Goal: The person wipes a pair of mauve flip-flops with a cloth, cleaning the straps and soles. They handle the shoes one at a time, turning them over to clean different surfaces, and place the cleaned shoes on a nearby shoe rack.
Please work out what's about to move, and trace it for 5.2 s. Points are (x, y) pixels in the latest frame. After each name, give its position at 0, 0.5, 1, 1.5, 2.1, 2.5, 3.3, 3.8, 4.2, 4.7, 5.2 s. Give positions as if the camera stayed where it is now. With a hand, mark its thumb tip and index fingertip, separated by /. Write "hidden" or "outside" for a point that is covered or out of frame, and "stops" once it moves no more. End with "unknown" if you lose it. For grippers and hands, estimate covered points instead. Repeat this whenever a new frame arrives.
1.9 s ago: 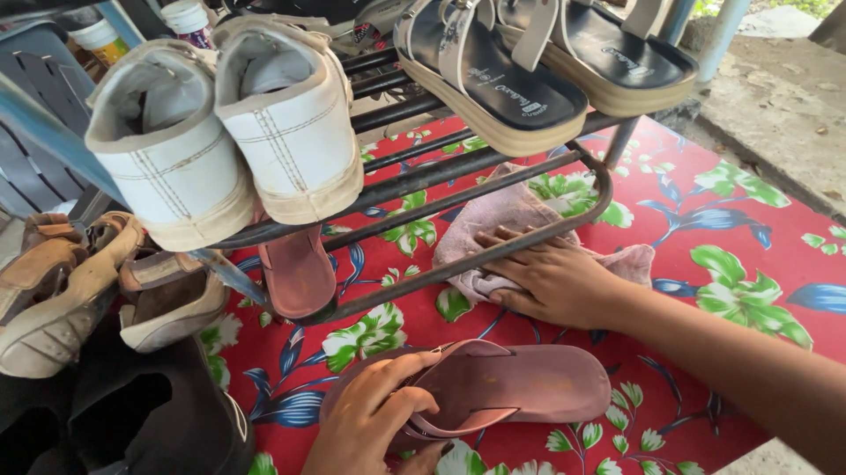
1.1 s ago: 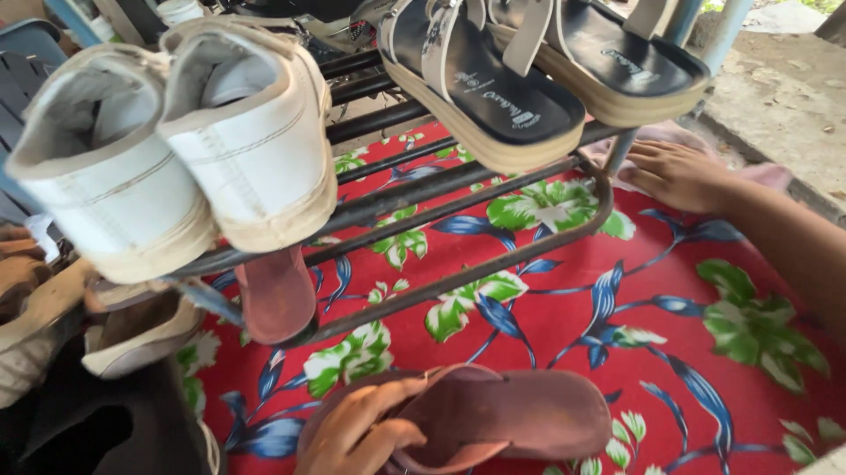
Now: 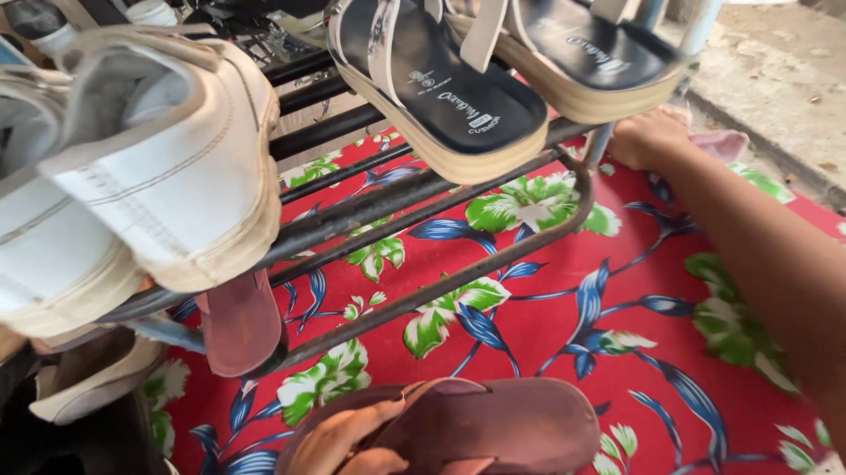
mauve flip-flop: (449, 429) (442, 438) (441, 453) (428, 460) (367, 470) (341, 470) (392, 444) (431, 426) (434, 448) outside outside
pink cloth: (707, 142) (722, 182) (799, 270) (760, 373) (504, 463) (455, 431) (500, 408) (542, 375) (590, 333) (490, 419) (498, 398)
left hand: (388, 469)/(389, 455) outside/(386, 467) outside outside/(367, 430) outside/(313, 381) outside/(311, 366) outside/(348, 378) outside/(353, 389) outside/(349, 399) outside/(338, 389) outside/(346, 396)
right hand: (602, 134)/(602, 121) (703, 199)/(699, 166) (747, 310)/(744, 260) (661, 351)/(652, 294) outside/(423, 459) outside/(386, 442) outside/(457, 436) (553, 413)/(533, 397) (563, 302)/(533, 272) (436, 435)/(414, 405) (425, 363)/(408, 336)

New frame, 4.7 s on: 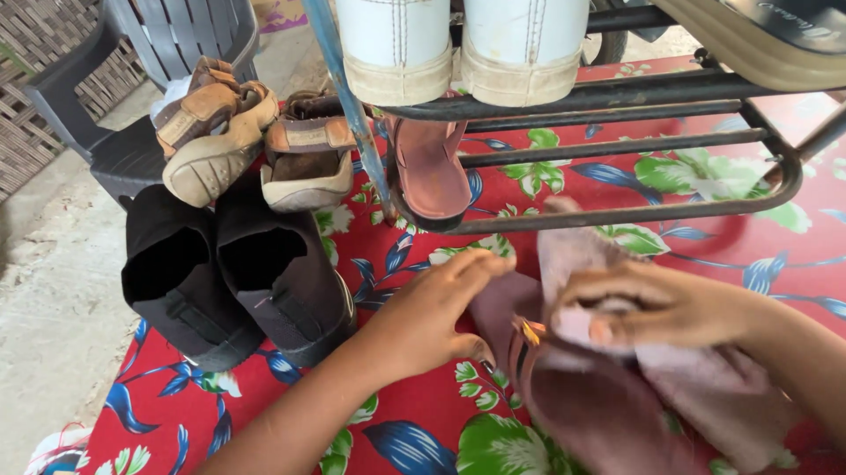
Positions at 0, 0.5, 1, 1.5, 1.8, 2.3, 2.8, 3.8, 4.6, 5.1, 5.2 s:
mauve flip-flop: (582, 389) (564, 386) (578, 407) (575, 411) (570, 399) (572, 399) (572, 390) (577, 395) (576, 389) (550, 358) (544, 357)
pink cloth: (648, 336) (663, 320) (588, 277) (610, 292) (640, 346) (606, 348) (610, 333) (643, 355) (653, 350) (654, 374) (644, 374)
left hand: (486, 364)/(509, 265) (482, 358)/(515, 273) (493, 364)/(522, 233) (514, 398)/(523, 240) (506, 405)/(530, 252) (507, 400)/(534, 259) (502, 398)/(536, 266) (506, 396)/(526, 264) (531, 417)/(545, 329) (536, 388)/(530, 327) (533, 383)/(527, 332)
right hand: (593, 330)/(559, 309) (594, 271)/(577, 246) (547, 338)/(504, 301) (553, 330)/(558, 320) (604, 287)/(600, 307) (584, 327)/(587, 328) (606, 324)/(606, 304) (665, 413)/(625, 379) (631, 398)/(595, 359) (624, 419)/(604, 379) (613, 411)/(596, 372)

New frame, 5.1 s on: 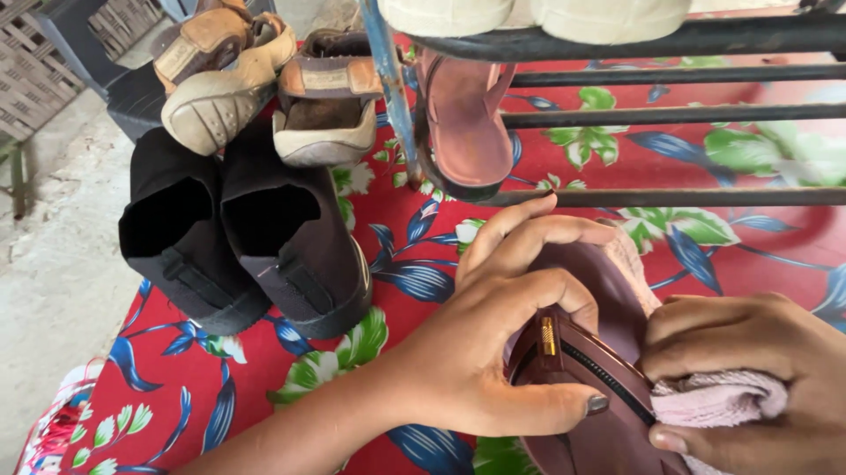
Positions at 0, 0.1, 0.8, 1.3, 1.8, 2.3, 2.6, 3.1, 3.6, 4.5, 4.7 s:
mauve flip-flop: (601, 376) (593, 373) (577, 390) (575, 396) (572, 396) (569, 392) (558, 392) (617, 395) (616, 401) stops
pink cloth: (714, 396) (704, 395) (655, 371) (650, 375) (650, 375) (651, 373) (635, 367) (646, 298) stops
left hand: (581, 410)/(579, 335) (576, 403)/(572, 339) (555, 366)/(560, 340) (559, 373)/(558, 342) (563, 371)/(555, 346) (561, 356)/(557, 341) (552, 342)/(558, 325) (546, 311)/(539, 306) (545, 308)/(538, 309) stops
right hand: (670, 443)/(648, 393) (659, 433)/(642, 386) (618, 405)/(612, 367) (615, 406)/(609, 372) (614, 406)/(606, 369) (618, 412)/(613, 370) (603, 434)/(592, 349) (609, 335)/(597, 311) (609, 332)/(595, 308) (609, 334)/(593, 309) (610, 329)/(592, 302)

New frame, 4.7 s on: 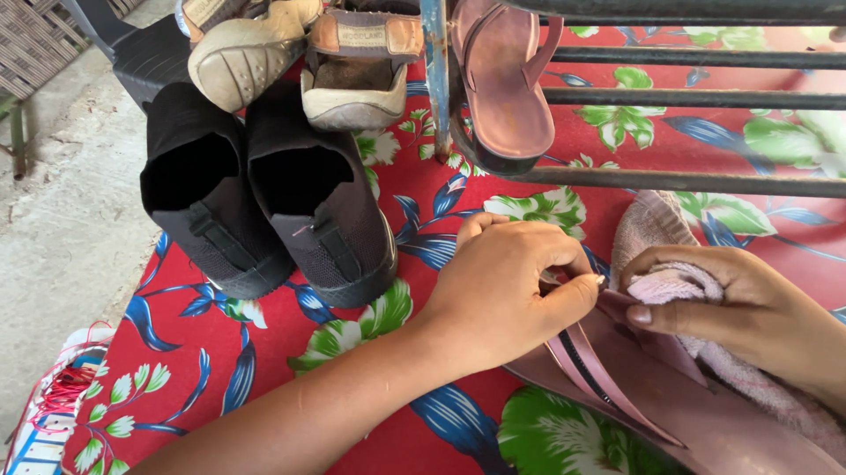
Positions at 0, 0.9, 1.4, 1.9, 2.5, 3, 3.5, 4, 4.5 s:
mauve flip-flop: (658, 391) (711, 385) (709, 378) (714, 380) (707, 380) (706, 384) (703, 388) (667, 375) (638, 355)
pink cloth: (677, 290) (684, 275) (685, 279) (684, 282) (684, 281) (684, 282) (684, 281) (696, 283) (793, 258)
left hand: (590, 289)/(575, 293) (632, 367)/(669, 328) (639, 374)/(669, 331) (636, 370)/(667, 335) (622, 373)/(649, 347) (601, 365)/(631, 348) (600, 357)/(623, 353) (546, 279)/(600, 290) (543, 263)/(537, 236)
right hand: (641, 317)/(623, 289) (668, 315)/(632, 283) (670, 320)/(633, 298) (665, 325)/(628, 299) (662, 329)/(630, 298) (672, 328)/(636, 296) (667, 321)/(633, 298) (656, 318)/(650, 299) (838, 189)/(780, 176)

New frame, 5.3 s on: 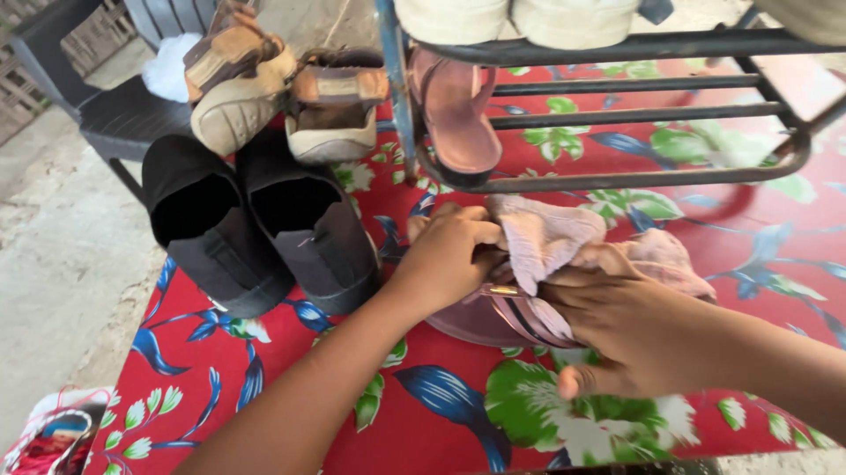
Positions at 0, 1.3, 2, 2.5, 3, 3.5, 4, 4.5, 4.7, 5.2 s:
mauve flip-flop: (522, 317) (523, 305) (581, 296) (527, 311) (582, 296) (661, 298) (626, 310) (635, 295) (632, 309) (640, 292)
pink cloth: (582, 251) (609, 246) (730, 270) (582, 259) (722, 279) (800, 270) (659, 271) (721, 260) (656, 287) (731, 267)
left hand: (498, 256)/(510, 247) (511, 246)/(501, 242) (506, 252)/(518, 215) (493, 245)/(511, 196) (500, 249)/(519, 204) (591, 371)/(587, 268) (573, 346)/(588, 266) (581, 328)/(582, 251) (583, 331)/(583, 262) (586, 328)/(589, 268)
right hand: (564, 391)/(567, 319) (545, 353)/(557, 306) (726, 392)/(672, 300) (558, 344)/(550, 303) (716, 370)/(674, 301) (780, 313)/(771, 278) (634, 314)/(630, 291) (685, 289)/(680, 272) (641, 326)/(639, 318) (715, 326)/(700, 288)

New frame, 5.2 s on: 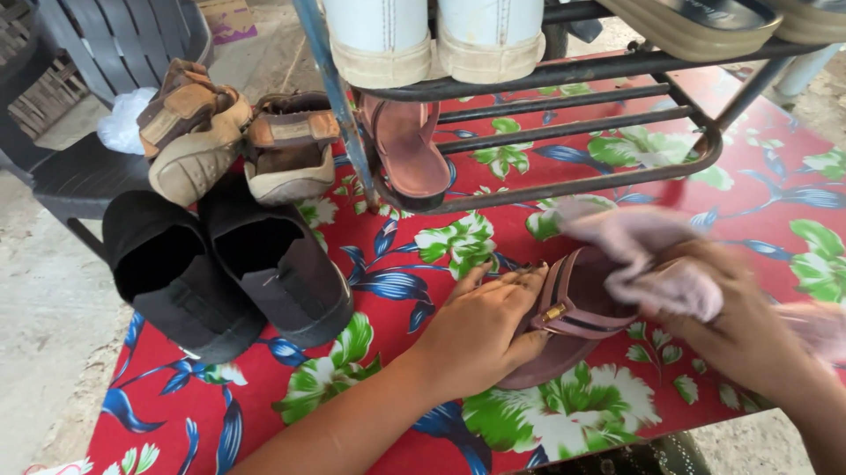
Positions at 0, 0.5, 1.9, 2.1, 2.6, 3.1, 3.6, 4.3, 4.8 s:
mauve flip-flop: (584, 297) (562, 304) (577, 296) (577, 287) (593, 288) (604, 293) (631, 280) (626, 283) (617, 288)
pink cloth: (661, 264) (649, 301) (588, 227) (604, 227) (720, 218) (592, 320) (578, 325) (546, 320) (541, 337)
left hand: (542, 337)/(539, 280) (536, 334)/(538, 271) (536, 336)/(515, 230) (537, 334)/(535, 246) (527, 401)/(521, 240) (507, 390)/(522, 236) (514, 400)/(510, 234) (494, 381)/(484, 213) (496, 381)/(496, 215)
right hand: (657, 319)/(638, 286) (571, 339)/(579, 283) (603, 257)/(562, 242) (626, 247)/(591, 222) (719, 218)/(710, 196) (527, 411)/(534, 338) (576, 423)/(548, 376) (497, 352)/(498, 301) (572, 438)/(526, 388)

